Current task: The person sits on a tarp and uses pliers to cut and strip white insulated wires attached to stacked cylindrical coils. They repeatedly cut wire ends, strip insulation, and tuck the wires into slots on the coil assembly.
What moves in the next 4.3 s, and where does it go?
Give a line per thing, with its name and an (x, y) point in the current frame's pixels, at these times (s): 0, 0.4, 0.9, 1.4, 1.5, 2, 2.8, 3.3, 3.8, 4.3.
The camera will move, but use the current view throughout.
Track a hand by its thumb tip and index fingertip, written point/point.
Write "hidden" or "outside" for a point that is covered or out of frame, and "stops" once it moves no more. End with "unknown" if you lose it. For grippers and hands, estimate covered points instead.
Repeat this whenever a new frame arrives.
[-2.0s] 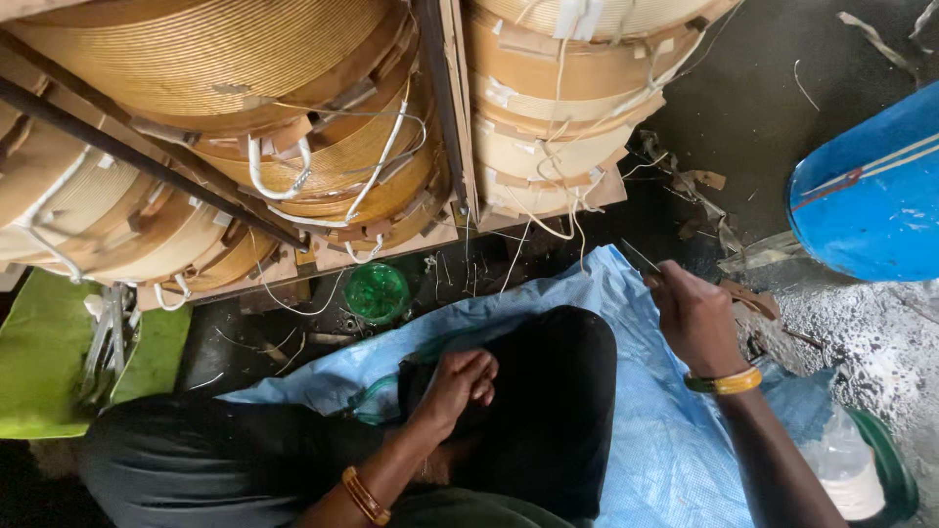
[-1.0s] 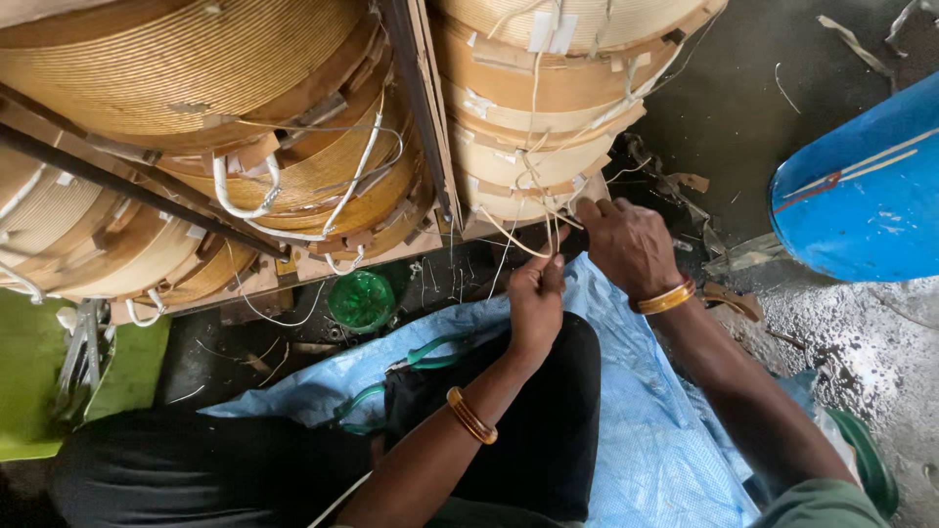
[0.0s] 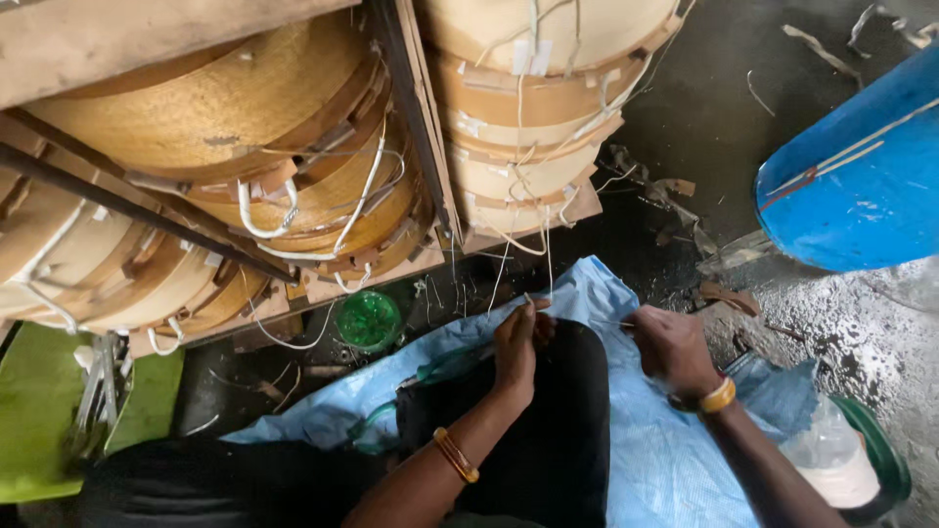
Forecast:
small steel knife: (629, 327) (680, 261) (623, 197) (625, 215) (659, 209) (640, 207) (609, 203) (594, 239) (575, 279) (667, 321)
long white-sleeved lead wire: (593, 123) (593, 123) (593, 181) (593, 193) (600, 186) (589, 183) (586, 196) (575, 217) (566, 230) (596, 146)
left hand: (529, 303)/(550, 308) (573, 393)/(563, 399) (524, 294)/(527, 325) (595, 239)/(583, 199) (603, 213)/(605, 184) (581, 232)/(592, 201) (559, 261)/(573, 268) (558, 275)/(568, 293) (544, 300)/(557, 319) (583, 173)/(596, 188)
right hand: (635, 336)/(627, 326) (656, 264)/(660, 250) (612, 170)/(593, 190) (599, 225)/(595, 236) (633, 214)/(623, 221) (620, 187)/(627, 186) (615, 238)/(614, 233) (607, 272)/(602, 264) (587, 303)/(589, 299) (674, 324)/(662, 339)

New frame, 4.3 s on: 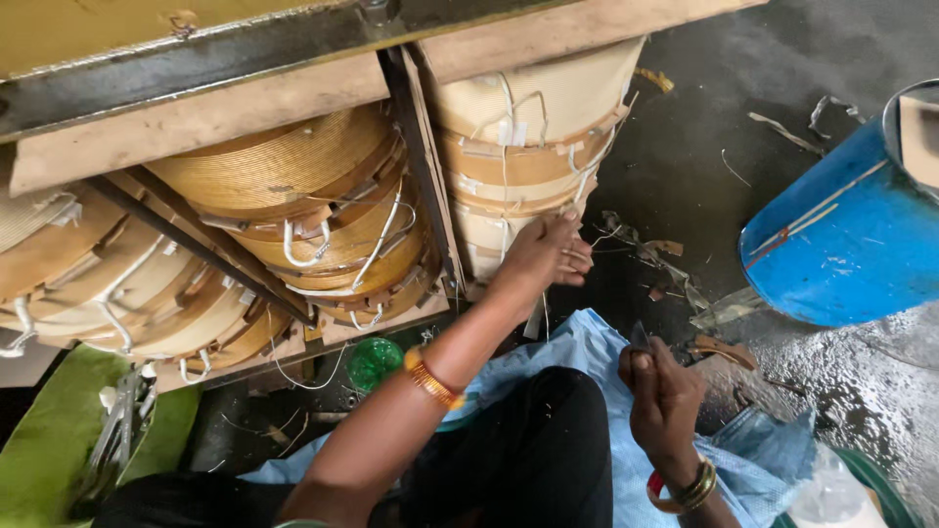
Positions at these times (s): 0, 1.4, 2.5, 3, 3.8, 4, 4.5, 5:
small steel knife: (641, 348) hidden (539, 439) hidden hidden hidden hidden hidden
long white-sleeved lead wire: (575, 202) (575, 226) (575, 226) (575, 226) (568, 218) (585, 217) (565, 216) (567, 211)
thin white lead wire: (505, 235) (493, 294) (513, 309) (513, 309) (524, 279) (544, 282) (576, 222) (585, 217)
left hand: (563, 222)/(575, 235) (509, 347)/(523, 333) (479, 363)/(499, 365) (561, 464)/(568, 503) (525, 247)/(536, 235) (516, 257)/(536, 249) (540, 224)/(559, 206) (559, 220)/(574, 200)
right hand: (646, 349)/(639, 365) (531, 302)/(535, 303) (552, 425)/(556, 422) (628, 415)/(621, 414) (570, 220)/(568, 213) (593, 225)/(585, 219) (567, 227)/(559, 223) (570, 217)/(557, 226)

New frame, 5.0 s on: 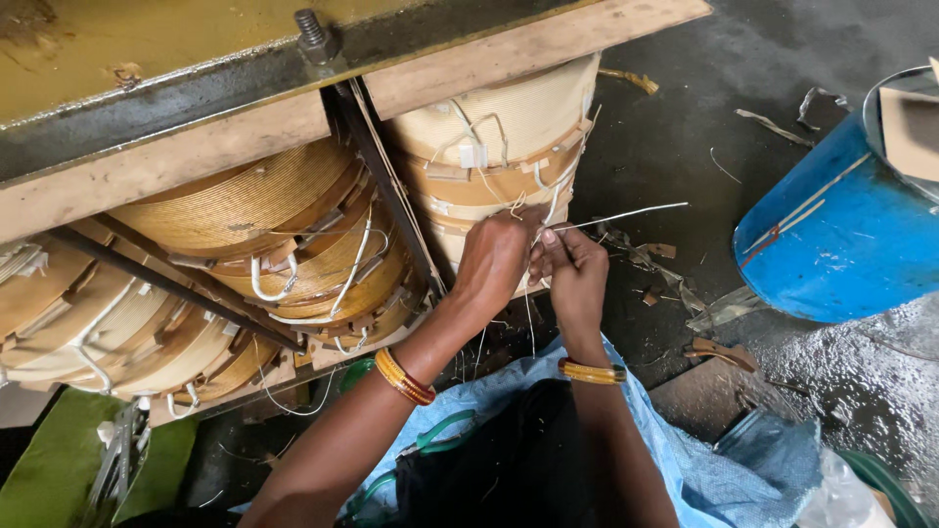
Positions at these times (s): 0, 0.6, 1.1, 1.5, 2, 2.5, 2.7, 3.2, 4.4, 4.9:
thin white lead wire: (565, 229) (543, 234) (531, 241) (531, 238) (530, 239) (534, 233) (535, 234) (543, 232) (553, 240) (541, 235)
left hand: (532, 235)/(547, 214) (527, 229)/(542, 217) (518, 231)/(533, 224) (520, 227)/(539, 217) (522, 234)/(531, 223) (508, 235)/(527, 222) (510, 231)/(528, 220) (516, 238)/(529, 223) (511, 237)/(522, 227) (510, 237)/(520, 227)
right hand: (545, 231)/(533, 241) (547, 230)/(532, 245) (548, 235)/(540, 239) (539, 237)/(547, 236) (545, 230)/(536, 236) (535, 229)/(544, 236) (534, 234)/(543, 237) (549, 235)/(533, 248) (546, 262)/(559, 252) (530, 233)/(549, 238)

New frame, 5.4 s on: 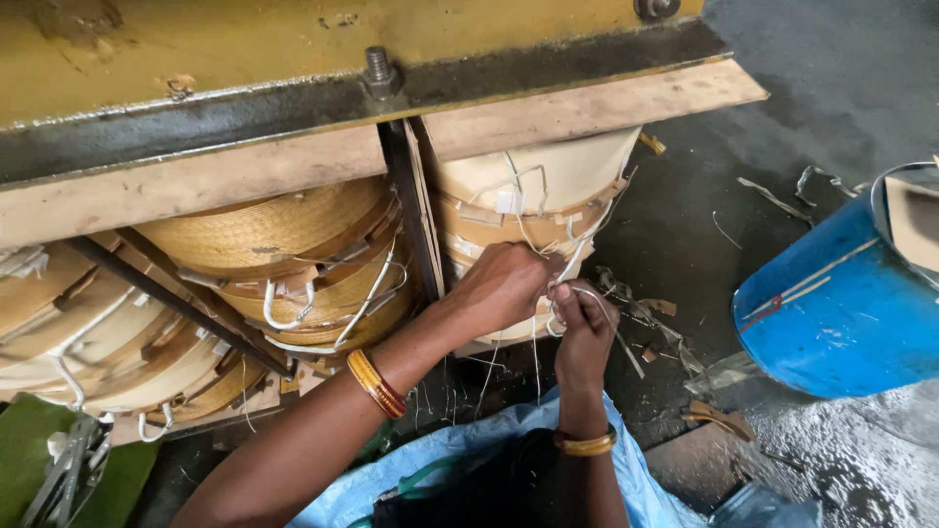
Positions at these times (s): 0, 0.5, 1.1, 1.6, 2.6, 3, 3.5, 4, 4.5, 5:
right hand: (560, 286)/(552, 289) (570, 313)/(583, 303) (553, 296)/(569, 295) (565, 293)/(562, 294) (563, 293)/(562, 296) (561, 307)/(567, 292) (556, 294)/(567, 292) (578, 290)/(565, 302) (561, 290)/(565, 291) (556, 302)/(568, 290)

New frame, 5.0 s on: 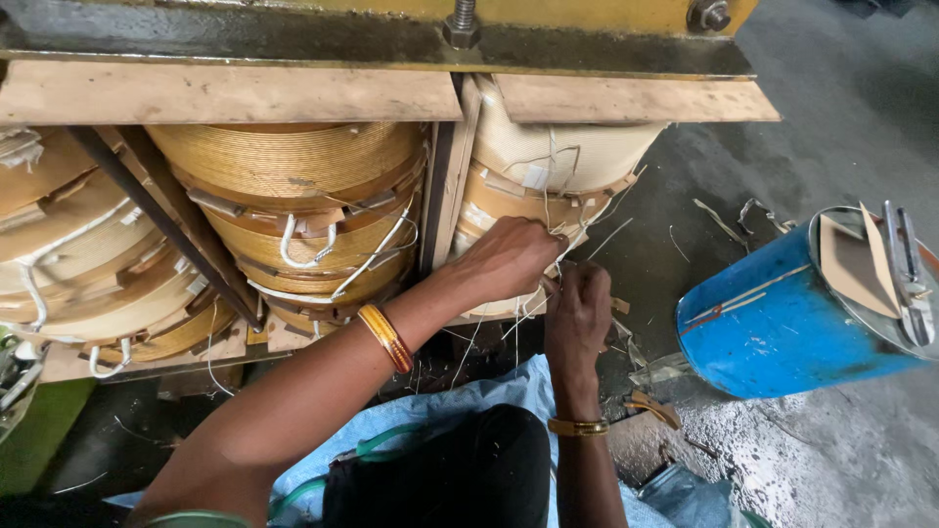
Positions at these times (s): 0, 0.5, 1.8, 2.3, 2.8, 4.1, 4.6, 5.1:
green-handled cutting pliers: (381, 443) (381, 443) (381, 443) (381, 443) (370, 444) (525, 354) (470, 409) (409, 468)
long white-sleeved lead wire: (563, 254) (569, 244) (561, 280) (563, 276) (564, 272) (568, 244) (575, 241) (570, 250)
right hand: (552, 280)/(565, 269) (575, 287)/(583, 287) (578, 292)/(548, 303) (494, 458)/(498, 448) (360, 454)/(378, 418) (513, 346)/(507, 347) (370, 456)/(376, 443) (573, 455)/(576, 452)

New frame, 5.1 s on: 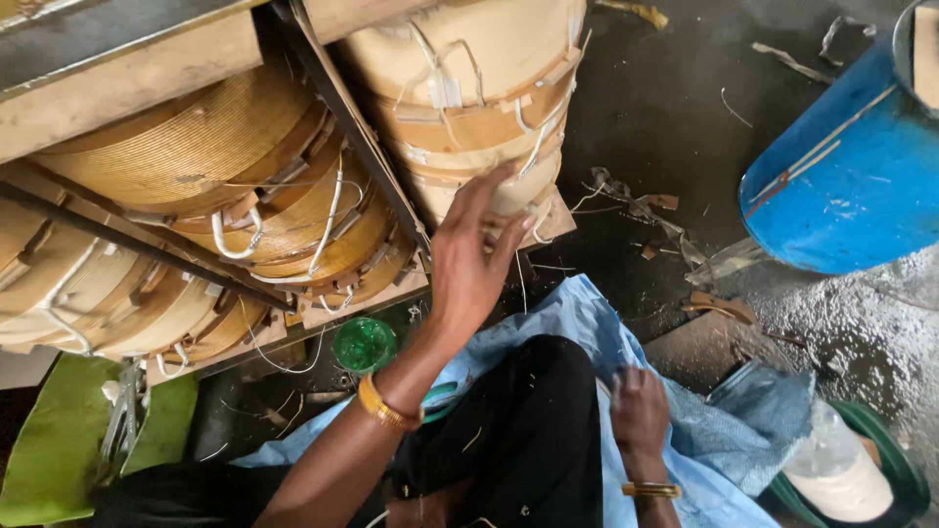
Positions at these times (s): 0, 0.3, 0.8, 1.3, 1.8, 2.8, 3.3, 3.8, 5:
small steel knife: (625, 413) (625, 412) (626, 411) (670, 376) (600, 227) (538, 237) (505, 242) (474, 257) (571, 118)
looped cream lead wire: (450, 135) (363, 143) (417, 149) (359, 167) stops
short white-sleeved lead wire: hidden (477, 65) (477, 65) (462, 69) (479, 146) (478, 172) (472, 174) (472, 181) (472, 156)
left hand: (522, 217)/(500, 173) (380, 262)/(370, 211) (414, 219)/(426, 209) (498, 119)/(447, 43) (476, 219)/(473, 167) (479, 229)/(507, 241) (474, 245)/(495, 264) (462, 272)/(487, 294) (525, 169)/(512, 129)
right hand: (609, 370)/(614, 366) (603, 406)/(623, 372) (628, 390)/(629, 383) (663, 373)/(660, 374) (619, 245)/(616, 237) (536, 178)/(522, 169) (548, 249)/(527, 238) (518, 280)/(503, 261) (564, 129)/(564, 87)

